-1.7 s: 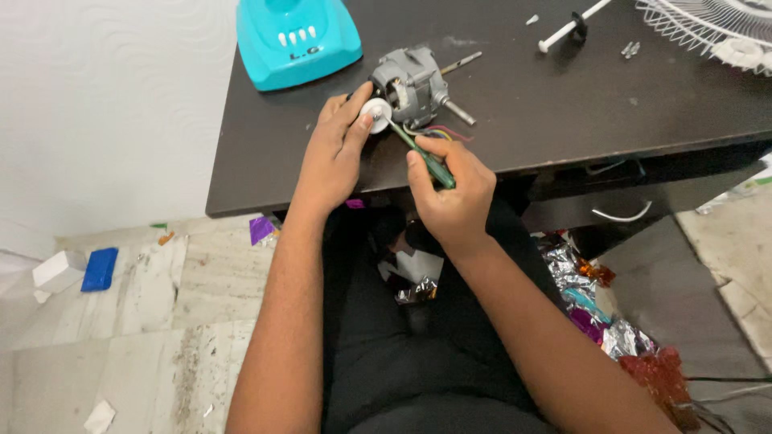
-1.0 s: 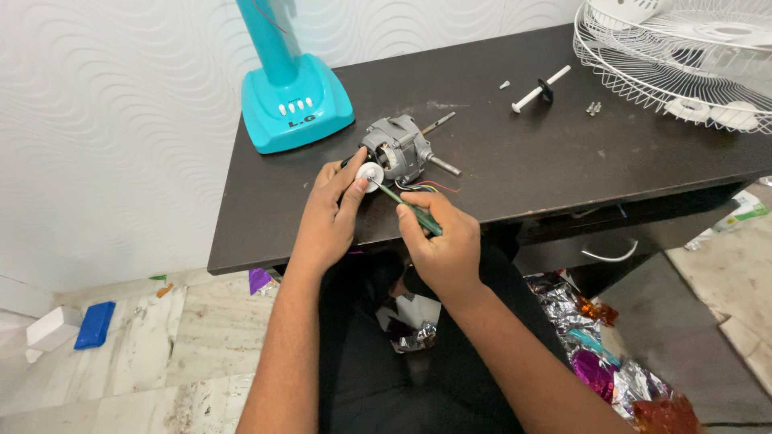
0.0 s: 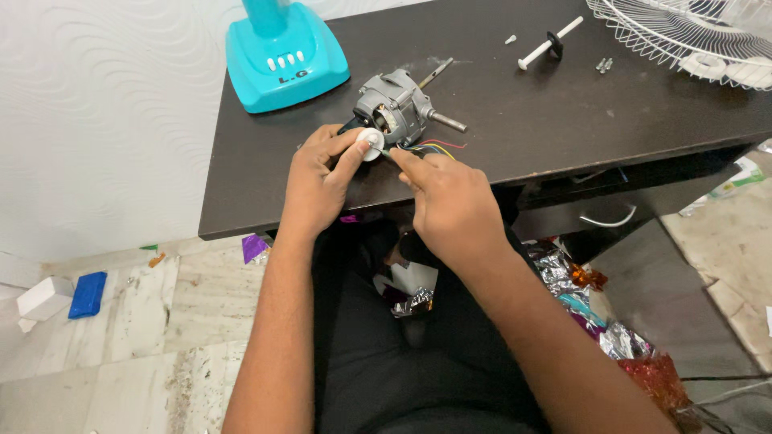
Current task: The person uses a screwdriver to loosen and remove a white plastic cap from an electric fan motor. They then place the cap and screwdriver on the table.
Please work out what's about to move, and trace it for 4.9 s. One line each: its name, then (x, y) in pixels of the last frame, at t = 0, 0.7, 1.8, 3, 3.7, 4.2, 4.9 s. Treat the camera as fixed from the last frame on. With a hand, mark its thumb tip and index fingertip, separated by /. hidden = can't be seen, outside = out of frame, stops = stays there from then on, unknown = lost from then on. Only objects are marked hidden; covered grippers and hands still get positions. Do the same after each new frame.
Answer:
green screwdriver: (397, 158) (398, 178) (398, 167) (391, 164) (399, 165) (393, 162) (416, 182)
round white plastic cap: (370, 143) (374, 154) (376, 154) (372, 153) (373, 152) (374, 153) (377, 158)
left hand: (364, 147)/(368, 132) (369, 164)/(374, 144) (372, 157)/(374, 141) (366, 158)/(370, 141) (370, 158)/(371, 140) (370, 160)/(371, 140) (372, 168)/(373, 150)
right hand: (402, 177)/(393, 150) (409, 186)/(391, 180) (407, 171)/(404, 181) (396, 174)/(399, 168) (406, 173)/(400, 157) (407, 177)/(398, 158) (418, 171)/(399, 176)

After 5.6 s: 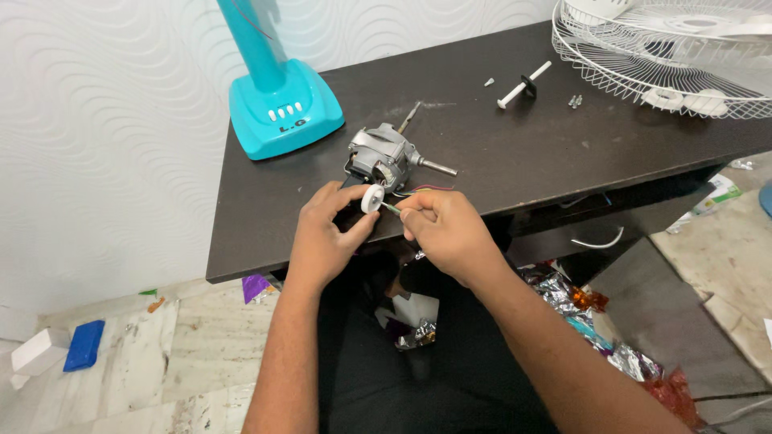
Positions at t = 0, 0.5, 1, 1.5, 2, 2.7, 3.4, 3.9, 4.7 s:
left hand: (374, 215)/(370, 191) (375, 216)/(371, 188) (373, 215)/(368, 186) (373, 219)/(371, 189) (374, 216)/(367, 184) (375, 219)/(371, 188) (376, 220)/(371, 188) (376, 220)/(371, 191) (373, 218)/(354, 165)
right hand: (405, 216)/(398, 220) (404, 220)/(394, 220) (403, 217)/(388, 211) (406, 220)/(394, 208) (399, 211)/(394, 201) (404, 214)/(402, 224) (403, 220)/(398, 226) (400, 214)/(400, 212) (404, 222)/(381, 217)

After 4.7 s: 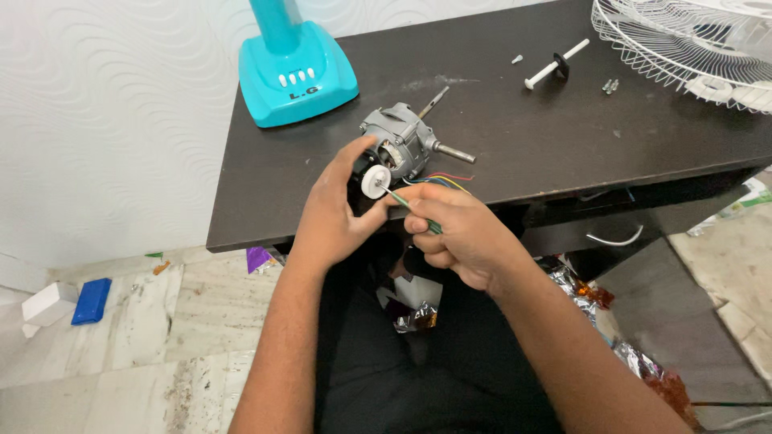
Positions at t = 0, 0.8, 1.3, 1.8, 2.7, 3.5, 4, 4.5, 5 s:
green screwdriver: (410, 209) (407, 201) (403, 194) (406, 196) (413, 199) (408, 201) (415, 204) stops
left hand: (385, 201)/(369, 141) (383, 203)/(390, 159) (384, 198)/(386, 151) (384, 194)/(385, 148) (383, 199)/(388, 154) (379, 193)/(384, 149) (377, 199)/(392, 158) (383, 203)/(379, 150) (385, 201)/(374, 159)
right hand: (417, 206)/(393, 200) (417, 204)/(400, 206) (414, 196)/(407, 193) (417, 229)/(403, 192) (408, 212)/(413, 197) (399, 204)/(411, 193) (405, 203)/(411, 189) (409, 196)/(414, 193) (406, 208)/(413, 196)

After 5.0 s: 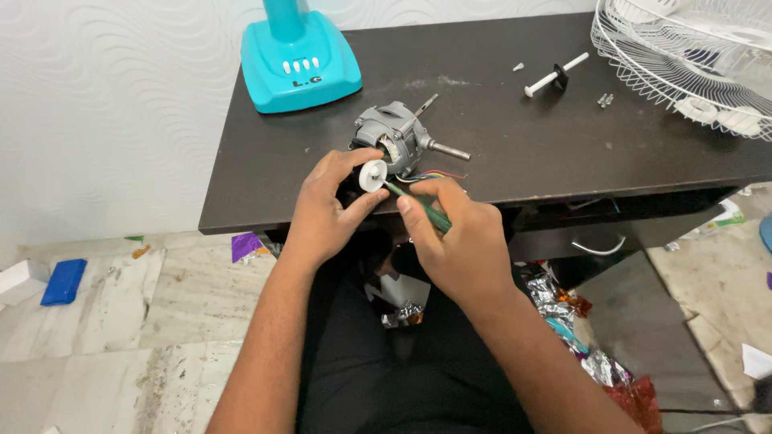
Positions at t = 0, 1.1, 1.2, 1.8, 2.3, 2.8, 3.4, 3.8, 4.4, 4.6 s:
right hand: (407, 202)/(414, 191) (417, 199)/(418, 203) (416, 201)/(419, 196) (409, 205)/(418, 201) (413, 205)/(419, 203) (410, 208)/(416, 210) (411, 205)/(416, 201) (414, 203)/(417, 199) (412, 206)/(416, 191) (416, 205)/(419, 192)

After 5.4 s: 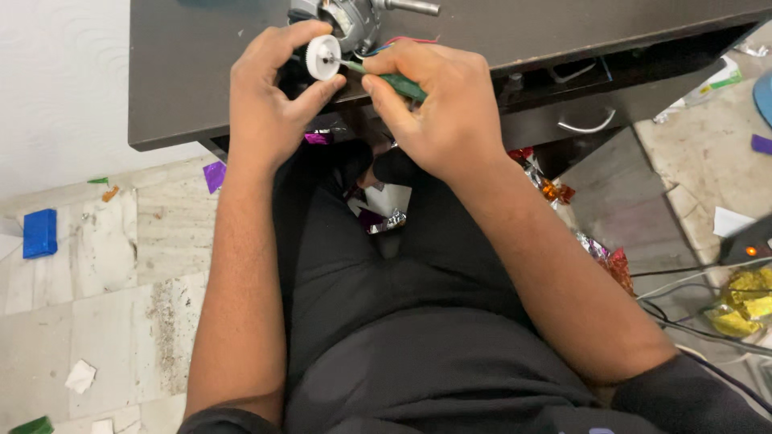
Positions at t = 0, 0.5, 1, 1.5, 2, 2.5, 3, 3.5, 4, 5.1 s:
green screwdriver: (381, 78) (383, 74) (381, 80) (384, 84) (389, 86) (467, 33) outside stops
round white plastic cap: (323, 57) (324, 56) (319, 60) (318, 60) (320, 64) (322, 45) (337, 32) (334, 41) stops
grey electric fan motor: (344, 19) (341, 15) outside outside outside outside outside outside outside outside
small metal screw: (329, 59) (331, 58) (323, 57) (321, 57) (320, 56) (320, 38) (337, 25) (336, 29) hidden hidden
left hand: (339, 82)/(321, 32) (340, 81)/(320, 32) (334, 84)/(320, 32) (336, 84)/(318, 30) (337, 89)/(318, 33) (334, 78)/(322, 21) (346, 66)/(338, 12) stops
right hand: (369, 79)/(375, 64) (365, 72)/(377, 59) (362, 78)/(377, 69) (365, 66)/(373, 68) (380, 78)/(381, 72) (453, 37)/(457, 20) (370, 53)/(373, 23) (341, 49)/(350, 33) outside outside

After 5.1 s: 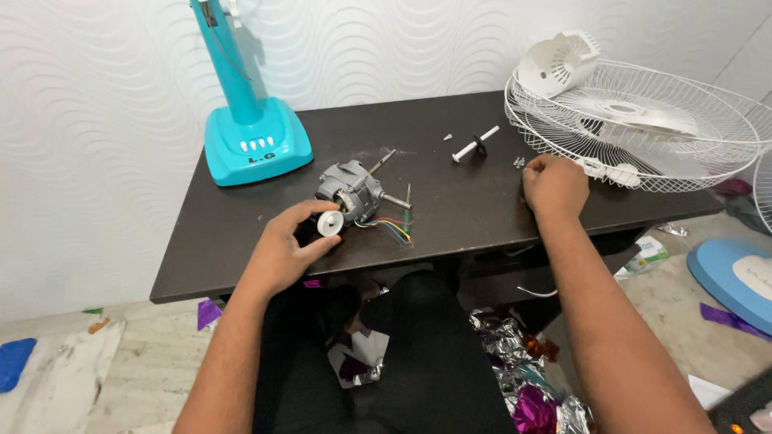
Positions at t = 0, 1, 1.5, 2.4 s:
round white plastic cap: (330, 223) (336, 216) (336, 218) (488, 187)
left hand: (337, 241)/(335, 209) (326, 237)/(333, 200) (322, 234)/(316, 185) (320, 234)/(313, 190)
right hand: (528, 173)/(532, 170) (507, 169)/(514, 174) (330, 237)/(340, 189) (493, 188)/(493, 192)

